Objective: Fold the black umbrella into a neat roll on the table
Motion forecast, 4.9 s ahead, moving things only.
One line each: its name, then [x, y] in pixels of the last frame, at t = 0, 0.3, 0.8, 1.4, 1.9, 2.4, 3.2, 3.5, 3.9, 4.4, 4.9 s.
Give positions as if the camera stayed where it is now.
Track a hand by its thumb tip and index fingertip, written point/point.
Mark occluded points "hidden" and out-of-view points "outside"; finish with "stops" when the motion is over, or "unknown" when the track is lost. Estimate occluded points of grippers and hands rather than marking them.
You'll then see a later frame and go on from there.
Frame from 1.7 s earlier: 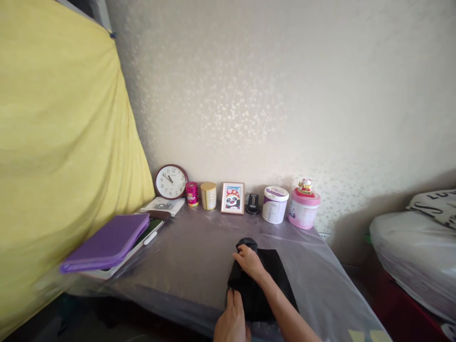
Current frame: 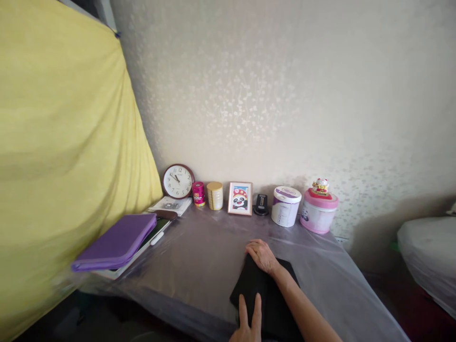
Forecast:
left hand: [245, 334]/[257, 297] [245, 339]/[256, 295] outside/[252, 294] outside/[248, 294] outside/[249, 301] outside/[259, 299] [244, 337]/[252, 292] [241, 335]/[251, 291] [242, 340]/[250, 290] [245, 341]/[249, 291] outside/[245, 291]
right hand: [249, 246]/[246, 255] [274, 243]/[269, 244] [297, 281]/[293, 284] [279, 264]/[276, 270] [250, 259]/[250, 256] [241, 261]/[242, 272] [251, 285]/[241, 282] [249, 247]/[244, 250] [254, 256]/[248, 253] [296, 276]/[293, 286] [280, 266]/[278, 274]

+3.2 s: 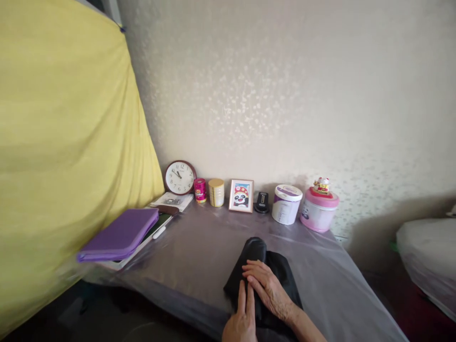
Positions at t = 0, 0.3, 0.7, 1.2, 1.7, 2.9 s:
left hand: [243, 328]/[251, 286] [240, 326]/[250, 285] [241, 331]/[249, 284] [244, 331]/[249, 284] [243, 333]/[244, 285] [244, 331]/[238, 292]
right hand: [250, 278]/[241, 275] [249, 243]/[244, 246] [254, 252]/[248, 249] [294, 271]/[291, 281] [280, 262]/[277, 269] [242, 255]/[239, 262]

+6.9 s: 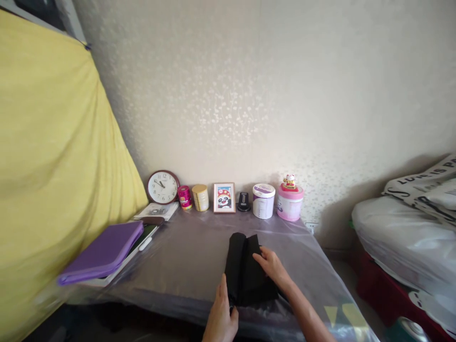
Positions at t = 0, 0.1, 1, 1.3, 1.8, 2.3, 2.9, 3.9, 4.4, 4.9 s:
left hand: [231, 309]/[223, 275] [231, 310]/[223, 275] [231, 317]/[232, 280] [225, 318]/[231, 281] [223, 305]/[228, 277] [225, 314]/[227, 274] [225, 316]/[227, 274] [228, 312]/[226, 280] [226, 311]/[227, 277] [225, 314]/[225, 274]
right hand: [254, 253]/[255, 256] [247, 248]/[246, 249] [224, 253]/[221, 258] [220, 267]/[217, 273] [227, 240]/[227, 246] unknown

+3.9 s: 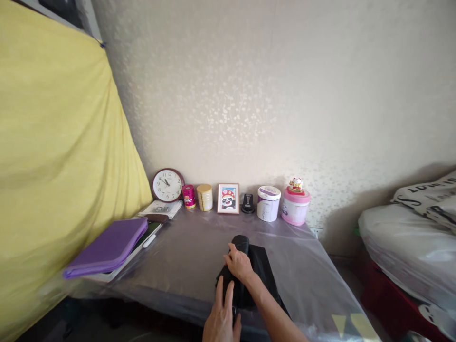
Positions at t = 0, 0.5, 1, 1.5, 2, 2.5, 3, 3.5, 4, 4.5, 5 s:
right hand: [227, 255]/[228, 246] [226, 264]/[221, 265] [232, 247]/[229, 255] [260, 238]/[256, 240] [266, 264]/[264, 266] [241, 257]/[241, 252] [230, 264]/[230, 257] [227, 265]/[224, 269] [228, 269]/[221, 271] [235, 237]/[232, 242] [264, 250]/[261, 256]

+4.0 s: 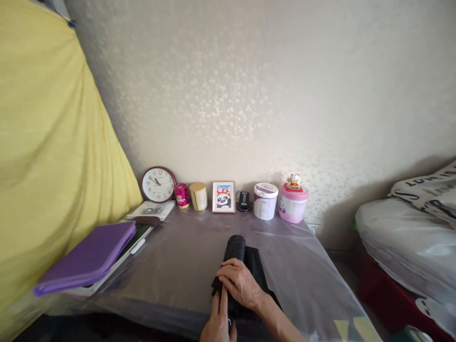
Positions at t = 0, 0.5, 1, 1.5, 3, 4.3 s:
left hand: [225, 325]/[225, 288] [224, 323]/[223, 284] [226, 319]/[223, 284] [227, 320]/[223, 285] [225, 336]/[229, 296] unknown
right hand: [222, 276]/[215, 278] [231, 238]/[228, 243] [261, 251]/[258, 257] [253, 259]/[248, 253] [230, 250]/[241, 241] [234, 251]/[246, 242]

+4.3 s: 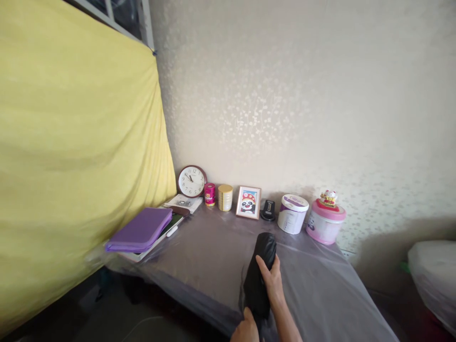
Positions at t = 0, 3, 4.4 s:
black folding umbrella: [260, 276] [262, 292] [257, 276]
right hand: [260, 256]/[271, 251] [269, 266]/[263, 265] [262, 266]/[271, 262]

